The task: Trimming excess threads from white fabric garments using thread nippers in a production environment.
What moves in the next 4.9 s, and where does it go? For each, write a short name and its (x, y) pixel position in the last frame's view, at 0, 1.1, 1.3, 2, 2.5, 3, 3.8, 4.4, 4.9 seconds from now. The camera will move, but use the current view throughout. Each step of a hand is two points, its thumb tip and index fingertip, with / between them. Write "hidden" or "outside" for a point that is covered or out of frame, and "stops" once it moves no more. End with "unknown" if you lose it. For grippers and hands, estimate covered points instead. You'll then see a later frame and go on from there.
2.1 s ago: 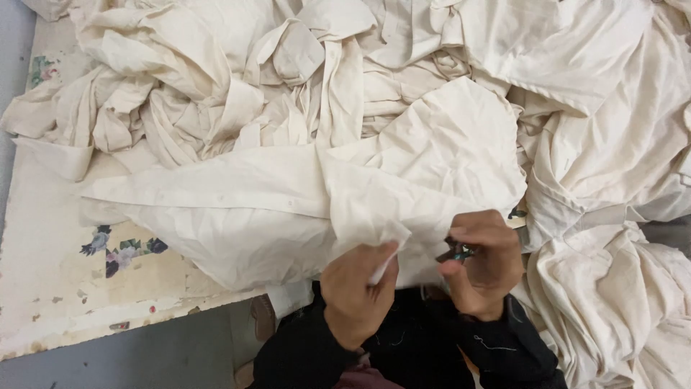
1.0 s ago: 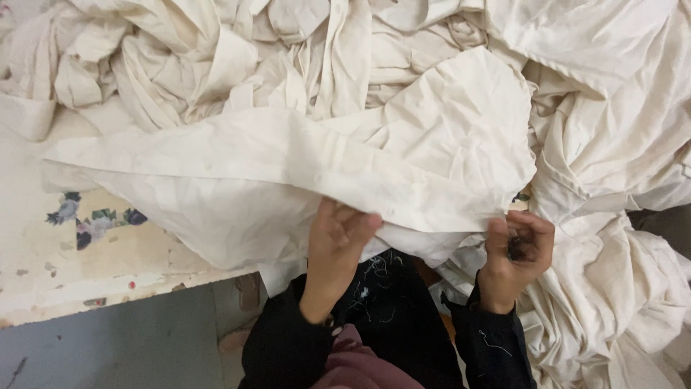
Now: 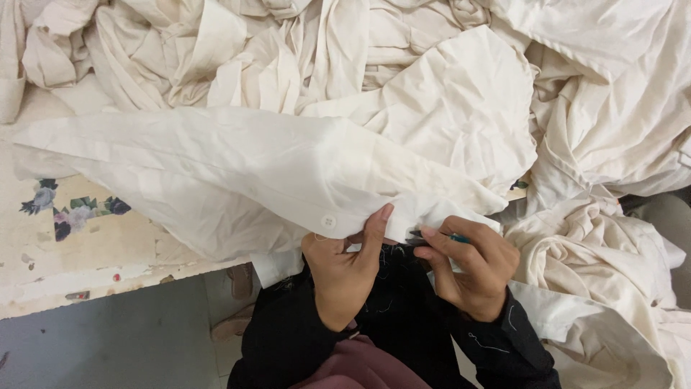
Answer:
thread nippers: (434, 237) (393, 240) (407, 239) (423, 233) (564, 188) (633, 196) (403, 257) (380, 240) (383, 254)
white buttoned shirt: (318, 168) (319, 176) (317, 177) (325, 178) (339, 182) (339, 181) (294, 181) (305, 182) (294, 184)
left hand: (387, 212)/(387, 209) (385, 224)/(383, 214) (387, 230)/(388, 218) (362, 226)/(367, 231) (302, 193)/(322, 200) (253, 215)/(258, 224) (320, 240)/(316, 262) (317, 249)/(329, 266) (320, 250)/(326, 265)
right hand: (417, 245)/(429, 232) (377, 248)/(386, 232) (401, 241)/(401, 250) (417, 227)/(406, 210) (524, 193)/(530, 187) (618, 161)/(626, 161) (383, 210)/(372, 227) (359, 251)/(362, 229) (357, 256)/(375, 229)

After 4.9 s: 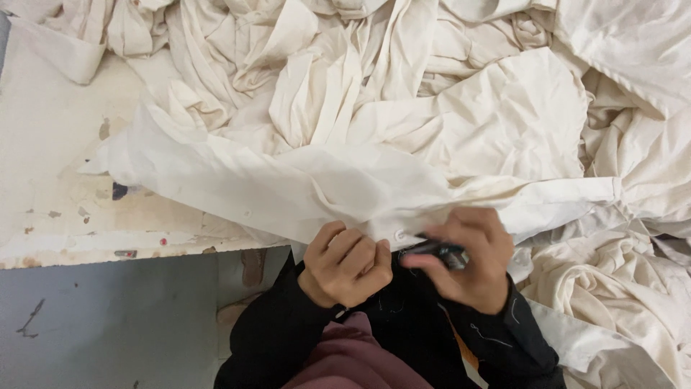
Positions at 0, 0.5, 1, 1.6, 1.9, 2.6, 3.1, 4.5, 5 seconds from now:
thread nippers: (435, 251) (450, 226) (393, 251) (413, 245) (410, 262) (455, 210) (438, 257) (328, 275) (339, 250)
white buttoned shirt: (362, 171) (355, 172) (363, 174) (363, 174) (368, 171) (368, 174) (368, 177) (343, 179) (346, 179)
left hand: (381, 236)/(380, 253) (319, 217)/(331, 223) (327, 224)/(341, 237) (334, 230)/(353, 231) (333, 231)/(358, 222) (323, 227)/(334, 234) (232, 243)/(277, 225) (303, 249)/(297, 236) (295, 250)/(289, 241)
right hand: (408, 249)/(430, 225) (415, 244)/(443, 197) (385, 258)/(386, 242) (373, 270)/(394, 215) (368, 260)/(382, 227) (425, 192)/(435, 175) (418, 222)/(415, 217) (310, 257)/(303, 249) (321, 250)/(328, 231)

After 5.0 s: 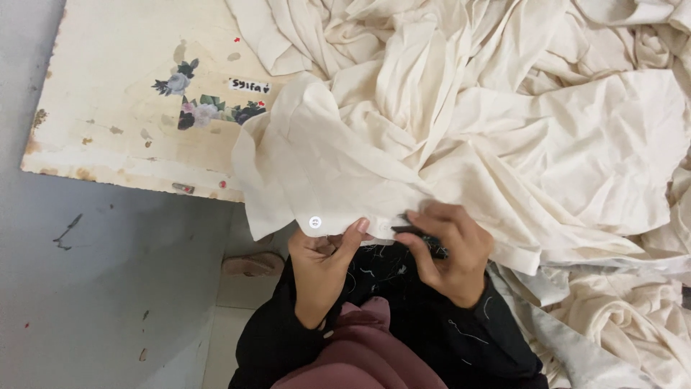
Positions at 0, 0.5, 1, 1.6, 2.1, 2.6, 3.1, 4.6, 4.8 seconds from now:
thread nippers: (419, 234) (411, 238) (589, 237) (562, 223) (591, 231) (541, 69) (517, 12) (580, 50) (548, 49)
white buttoned shirt: (443, 162) (445, 160) (429, 182) (423, 167) (424, 177) (416, 130) (399, 79) (390, 93) (393, 85)
left hand: (365, 224)/(360, 213) (344, 222)/(330, 266) (154, 248)/(94, 261) (194, 71)/(179, 142) (261, 105)/(91, 13) outside outside (411, 233)/(436, 235) (422, 218)/(441, 220)
right hand: (398, 231)/(410, 213) (408, 255)/(415, 240) (571, 207)/(608, 186) (541, 208)/(561, 188) (583, 226)/(582, 189) (515, 62)/(522, 65) (508, 5)/(511, 7) (540, 68)/(540, 61) (526, 53)/(519, 49)

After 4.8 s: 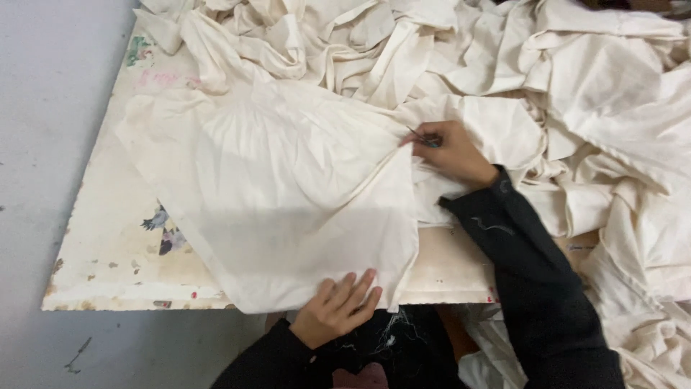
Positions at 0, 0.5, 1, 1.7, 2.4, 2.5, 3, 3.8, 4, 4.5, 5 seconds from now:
thread nippers: (425, 137) (453, 125) (473, 122) (498, 125) (455, 148) (462, 140) (471, 145) (403, 175) (420, 160) (436, 161) (446, 157)
white buttoned shirt: (308, 189) (323, 189) (294, 165) (301, 163) (317, 150) (313, 148) (298, 151) (292, 146) (301, 152) (295, 158) (289, 149)
left hand: (359, 292)/(374, 292) (389, 303)/(421, 310) (252, 225)/(256, 213) (148, 195)/(159, 192) (314, 123)/(326, 142) (295, 123)/(304, 133) (201, 100)/(197, 109) (351, 168)/(357, 169) (266, 121)/(288, 155) (211, 107)/(171, 90) (346, 178)/(341, 173)
right hand: (410, 142)/(404, 141) (435, 131)/(431, 131) (449, 133)/(450, 132) (471, 141)/(476, 136) (421, 160)/(423, 161) (425, 156)/(427, 156) (439, 163)/(442, 162) (387, 166)/(379, 152) (399, 153)/(398, 144) (407, 159)/(404, 158) (409, 154)/(409, 153)

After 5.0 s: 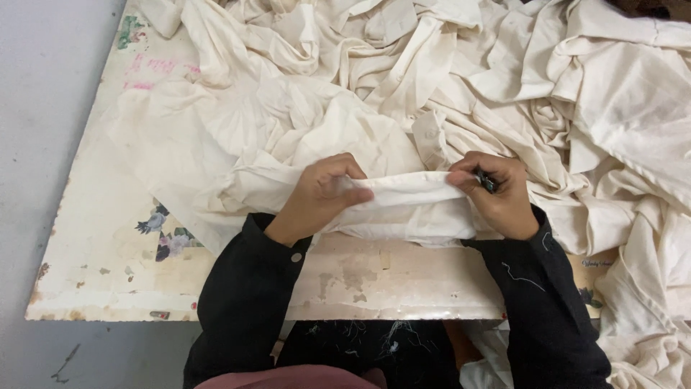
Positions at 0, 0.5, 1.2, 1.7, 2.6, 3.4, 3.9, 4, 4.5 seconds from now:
thread nippers: (485, 179) (426, 212) (497, 169) (473, 196) (471, 218) (476, 163) (539, 147) (547, 153) (447, 198)
white buttoned shirt: (313, 162) (319, 159) (331, 163) (345, 178) (270, 204) (330, 183) (334, 191) (332, 192) (303, 175)
left hand: (375, 198)/(369, 191) (390, 202)/(382, 192) (395, 201)/(400, 205) (302, 136)/(317, 146) (169, 146)/(162, 177) (320, 177)/(273, 150) (274, 161)/(283, 165) (248, 150)/(274, 165) (362, 180)/(356, 166)
right hand: (442, 173)/(443, 173) (410, 191)/(402, 190) (459, 155)/(443, 140) (428, 202)/(424, 191) (431, 242)/(431, 230) (472, 148)/(471, 148) (498, 148)/(511, 144) (507, 151)/(516, 154) (415, 197)/(411, 196)

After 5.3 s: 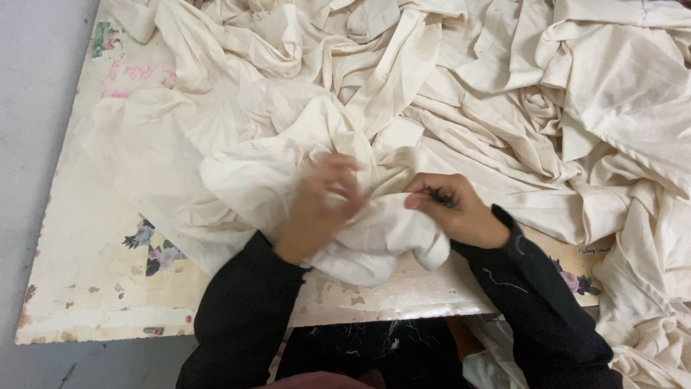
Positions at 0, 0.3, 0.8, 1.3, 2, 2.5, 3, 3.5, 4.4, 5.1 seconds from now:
thread nippers: (441, 196) (437, 199) (436, 208) (478, 168) (427, 176) (455, 182) (350, 320) (431, 373) hidden (386, 128)
white buttoned shirt: (286, 178) (287, 179) (295, 183) (298, 183) (320, 194) (334, 246) (317, 373) (340, 364) hidden hidden
white shirt: (356, 49) (356, 49) (356, 49) (356, 49) (356, 49) (356, 49) (356, 49) (356, 49) (316, 110) (278, 182)
left hand: (372, 201)/(358, 198) (363, 190)/(368, 190) (358, 184)/(350, 181) (395, 208)/(388, 215) (340, 186)/(305, 155) (335, 283)/(333, 267) outside (362, 363)/(337, 330) (348, 214)/(353, 198) (297, 224)/(249, 175)
right hand: (399, 200)/(393, 203) (397, 209)/(398, 211) (402, 205)/(399, 200) (434, 159)/(437, 156) (409, 166)/(403, 154) (428, 176)/(430, 158) (341, 337)/(327, 281) (392, 375)/(385, 360) unknown

